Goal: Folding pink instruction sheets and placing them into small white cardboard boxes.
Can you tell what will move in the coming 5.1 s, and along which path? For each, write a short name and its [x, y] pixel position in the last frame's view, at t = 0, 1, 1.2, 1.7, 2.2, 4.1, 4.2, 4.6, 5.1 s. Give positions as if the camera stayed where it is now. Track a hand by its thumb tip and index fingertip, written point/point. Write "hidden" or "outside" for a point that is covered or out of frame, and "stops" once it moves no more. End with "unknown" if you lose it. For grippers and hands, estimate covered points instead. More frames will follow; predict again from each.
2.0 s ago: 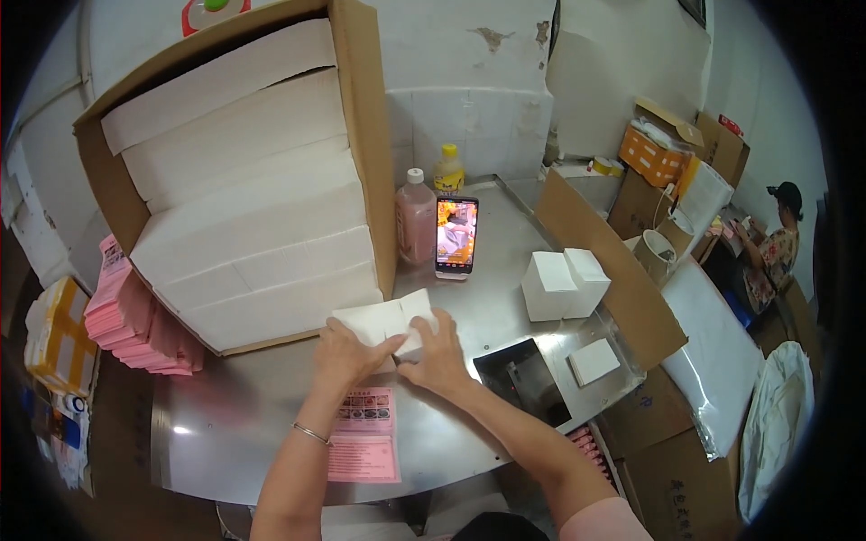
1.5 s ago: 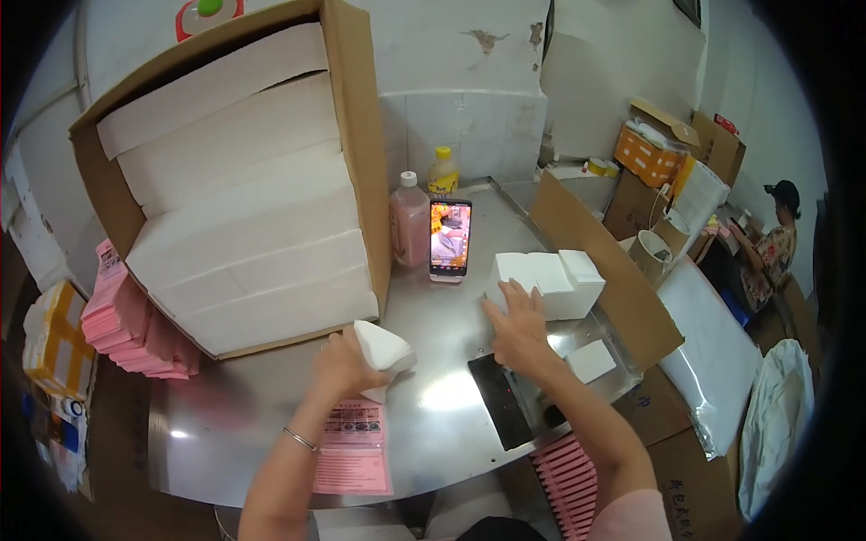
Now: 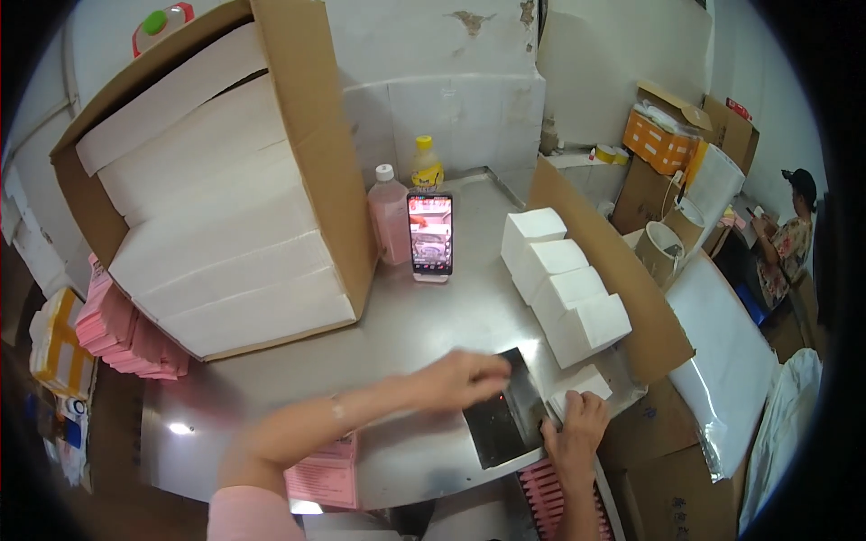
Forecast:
pink printed sleeve: [322, 467] [336, 427] [338, 427] [338, 427] [351, 437] [401, 473] [401, 473] hidden hidden
left hand: [504, 387]/[504, 368] [358, 447]/[341, 421] [358, 447]/[339, 421] [357, 445]/[331, 423] [373, 450]/[347, 432] outside outside outside [214, 407]/[200, 385]
right hand: [556, 420]/[572, 395] [596, 324]/[596, 306] [597, 325]/[597, 311] [589, 326]/[593, 322] [589, 331]/[592, 328] [449, 450]/[446, 440] [447, 449]/[445, 440] [448, 450]/[447, 446] [458, 453]/[455, 451]

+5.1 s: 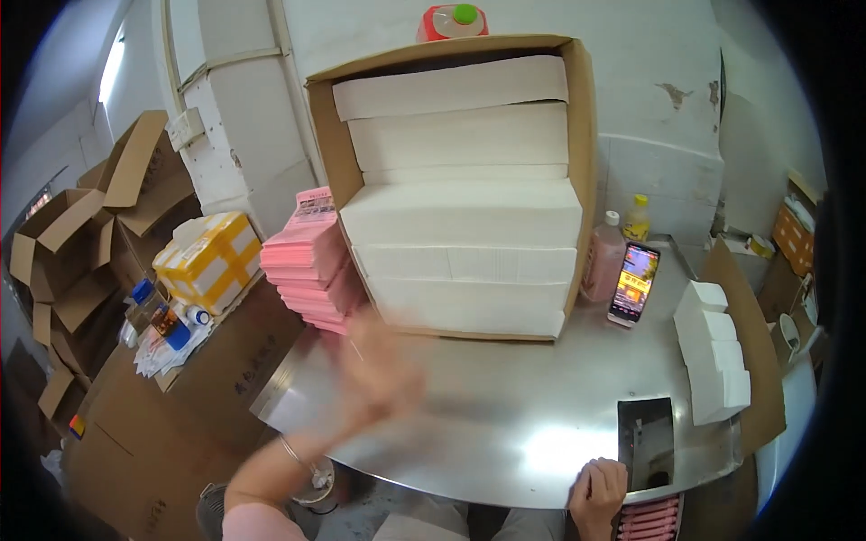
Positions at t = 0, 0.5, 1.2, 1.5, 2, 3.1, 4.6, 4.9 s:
bundle of pink printed sleeves: [311, 214] [303, 224] [257, 292] [302, 295] [297, 308] [259, 368] [444, 429] [479, 444]
bundle of pink printed sleeves: hidden hidden [322, 248] [322, 248] [322, 248] [303, 228] stops
left hand: [415, 369]/[421, 345] [320, 236]/[323, 211] [265, 308]/[258, 268] [308, 324]/[272, 268] [313, 318]/[276, 276] [237, 374]/[272, 339] [432, 411]/[459, 419] [447, 420]/[476, 427]
right hand: [589, 474]/[590, 471] [582, 477]/[583, 472] [578, 479]/[583, 471] [590, 480]/[591, 470] [369, 383]/[385, 336] [316, 204]/[319, 176] [456, 441]/[460, 430] [516, 449]/[507, 453]

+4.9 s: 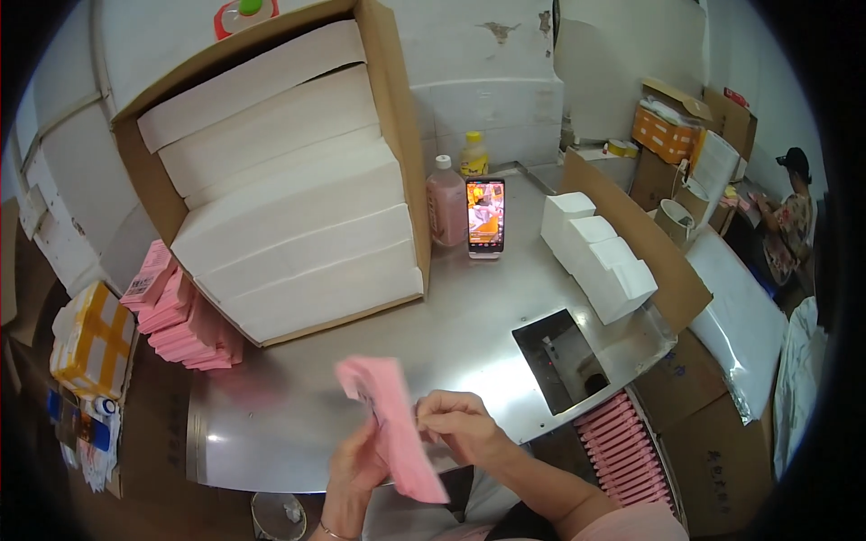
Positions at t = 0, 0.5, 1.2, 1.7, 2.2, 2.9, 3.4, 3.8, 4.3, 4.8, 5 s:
bundle of pink printed sleeves: [392, 426] [374, 405] [362, 379] [362, 379] [362, 379] [362, 379] [362, 379] [362, 379] [362, 379] [364, 376] [357, 375]
left hand: [353, 414]/[386, 408] [334, 388]/[346, 377] [395, 507]/[394, 496] [288, 498]/[284, 498] [311, 534]/[301, 522] outside/[364, 535] [323, 490]/[326, 481] [344, 538]/[340, 524] [363, 537]/[356, 529] [408, 406]/[375, 367] [401, 402]/[364, 356]
right hand: [426, 420]/[420, 426] [454, 511]/[452, 508] [396, 500]/[385, 502] [396, 516]/[386, 515] [505, 481]/[500, 471] [526, 479]/[527, 486] [501, 431]/[505, 437] [507, 436]/[511, 435] [518, 454]/[518, 449] [497, 498]/[488, 481] [513, 496]/[498, 481]

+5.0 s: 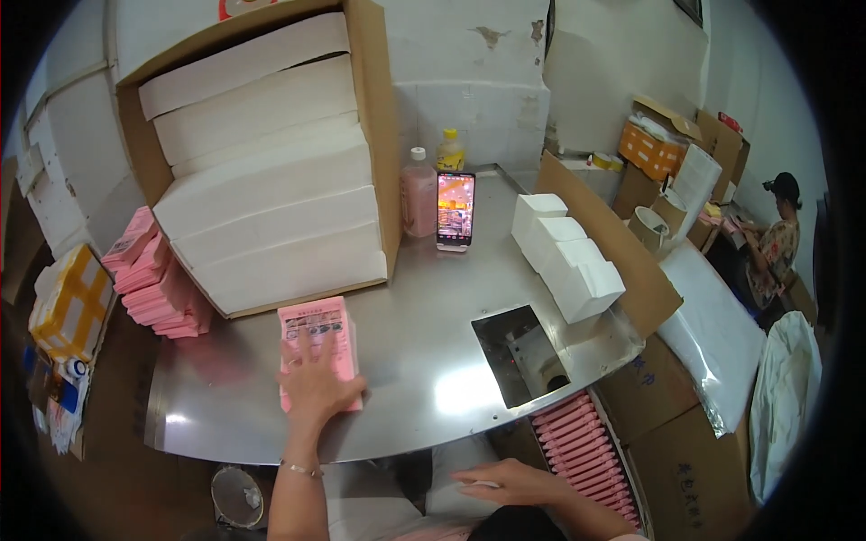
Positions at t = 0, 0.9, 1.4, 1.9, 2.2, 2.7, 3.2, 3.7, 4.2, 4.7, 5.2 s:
bundle of pink printed sleeves: [319, 352] [290, 386] [299, 381] stops
pink printed sleeve: hidden [282, 382] [395, 381] [454, 384] [436, 375] [442, 378] [467, 382] [509, 365] [544, 370] hidden hidden
pink printed sleeve: hidden hidden hidden hidden hidden hidden hidden hidden [284, 365] [484, 398] [444, 382]
small bunch of white napkins: hidden hidden [601, 275] [451, 422] hidden hidden hidden hidden hidden hidden hidden
small bunch of white napkins: hidden hidden hidden hidden hidden [598, 275] [463, 421] hidden hidden hidden hidden
small bunch of white napkins: hidden hidden hidden hidden hidden hidden hidden hidden [599, 277] [554, 302] [460, 366]
left hand: [361, 384]/[328, 335] [286, 395]/[280, 391] [391, 389]/[385, 387] [460, 433]/[442, 385] [466, 416]/[443, 371] [461, 410]/[437, 384] [465, 425]/[459, 377] [398, 435]/[407, 413] [289, 393]/[292, 383] [464, 422]/[475, 400] [466, 410]/[450, 370]
right hand: [468, 491]/[455, 474] [590, 283]/[594, 290] [592, 291]/[596, 288] [471, 422]/[458, 401] [493, 377]/[482, 361] [589, 291]/[591, 294] [481, 428]/[472, 406] [519, 369]/[521, 369] [586, 295]/[591, 296] [547, 338]/[543, 317] [497, 377]/[490, 359]

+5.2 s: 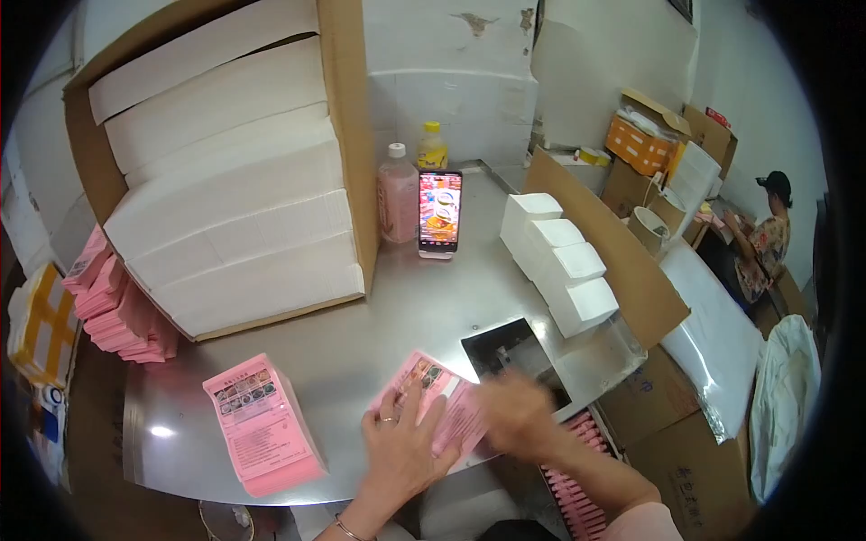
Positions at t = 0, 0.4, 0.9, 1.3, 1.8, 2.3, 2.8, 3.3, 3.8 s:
pink printed sleeve: [430, 406] [433, 406] [451, 407] [489, 377] [535, 377] hidden hidden hidden hidden
pink printed sleeve: hidden hidden hidden hidden [259, 413] [467, 412] [445, 401] [441, 405] [458, 394]
small bunch of white napkins: hidden [591, 290] [456, 430] hidden hidden hidden hidden hidden hidden
small bunch of white napkins: hidden hidden hidden hidden [589, 293] [455, 435] [445, 391] hidden hidden
left hand: [456, 435]/[437, 394] [469, 433]/[433, 394] [448, 452]/[441, 406] [418, 463]/[427, 415] [250, 432]/[246, 422] [448, 455]/[451, 421] [460, 439]/[442, 402] [451, 435]/[429, 406] [461, 453]/[464, 401]
right hand: [488, 398]/[480, 380] [575, 308]/[579, 304] [484, 446]/[475, 429] [485, 386]/[489, 374] [571, 309]/[576, 310] [487, 444]/[474, 425] [542, 349]/[544, 329] [582, 319]/[579, 308] [455, 414]/[452, 400]

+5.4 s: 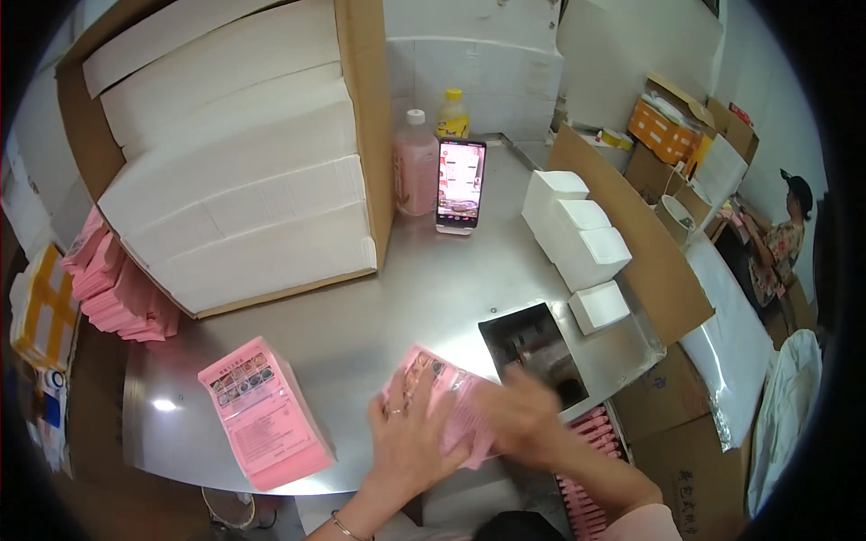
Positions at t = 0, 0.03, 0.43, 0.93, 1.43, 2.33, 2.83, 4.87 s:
pink printed sleeve: [444, 403] [448, 404] [459, 399] [462, 400] [515, 372] hidden hidden hidden
small bunch of white napkins: hidden hidden [604, 291] [463, 441] hidden hidden hidden hidden
small bunch of white napkins: hidden hidden hidden hidden hidden [448, 438] [446, 381] hidden
left hand: [464, 438]/[446, 390] [461, 440]/[445, 396] [468, 426]/[446, 398] [448, 446]/[453, 396] [365, 459]/[375, 435] [453, 453]/[450, 412] [458, 433]/[439, 392] [471, 442]/[470, 412]
right hand: [490, 399]/[488, 384] [507, 386]/[507, 370] [594, 314]/[598, 310] [462, 464]/[450, 454] [535, 377]/[529, 366] [474, 448]/[462, 429] [553, 332]/[568, 315] [483, 248]/[459, 209]

